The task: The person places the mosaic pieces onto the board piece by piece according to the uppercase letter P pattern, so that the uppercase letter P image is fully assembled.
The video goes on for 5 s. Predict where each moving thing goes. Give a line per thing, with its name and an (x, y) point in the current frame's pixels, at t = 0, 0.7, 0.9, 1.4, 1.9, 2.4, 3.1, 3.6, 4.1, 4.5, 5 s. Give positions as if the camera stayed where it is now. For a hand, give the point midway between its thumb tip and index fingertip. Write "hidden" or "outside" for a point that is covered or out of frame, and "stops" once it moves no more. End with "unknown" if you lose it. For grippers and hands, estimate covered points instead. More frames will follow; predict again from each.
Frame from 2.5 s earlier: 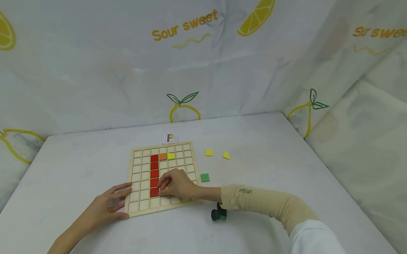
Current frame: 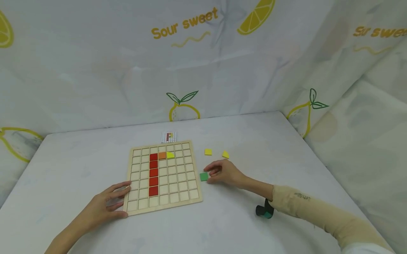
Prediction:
green square tile: (204, 176) (205, 171) (207, 168) (210, 165) (202, 165) (193, 163) (177, 166) (169, 167) (167, 170) (165, 170) (164, 170)
right hand: (211, 178) (211, 173) (213, 170) (217, 167) (210, 166) (200, 164) (183, 167) (174, 168) (172, 170) stops

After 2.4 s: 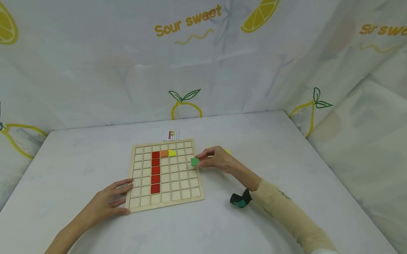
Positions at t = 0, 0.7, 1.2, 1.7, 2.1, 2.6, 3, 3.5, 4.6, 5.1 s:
green square tile: (195, 162) (179, 164) (171, 165) (169, 168) (167, 168) stops
right hand: (202, 163) (185, 165) (176, 166) (174, 168) (174, 168) (174, 169) (173, 169) (180, 165) (232, 147) (235, 150)

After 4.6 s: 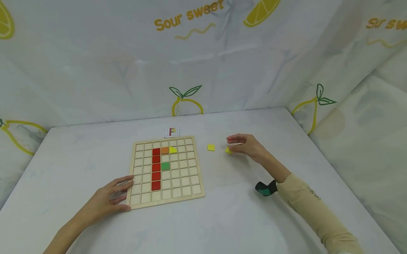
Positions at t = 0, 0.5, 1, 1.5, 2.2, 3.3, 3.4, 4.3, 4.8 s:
yellow quarter-circle tile: (228, 150) (228, 151) (226, 151) (226, 150) (223, 153) (207, 157) (205, 157) (184, 161) (178, 161)
right hand: (233, 145) (236, 148) (231, 152) (232, 152) (229, 154) (212, 158) (210, 159) (188, 163) (181, 164)

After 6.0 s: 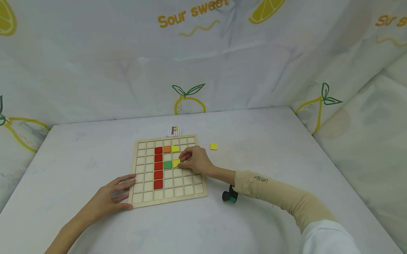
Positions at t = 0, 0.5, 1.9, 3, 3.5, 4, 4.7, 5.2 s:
yellow square tile: (214, 147) (214, 147) (214, 146) (212, 144) (205, 147) (192, 150) (182, 152) (180, 154)
right hand: (183, 164) (185, 162) (221, 147) (220, 144) (213, 147) (200, 150) (189, 152) (186, 154)

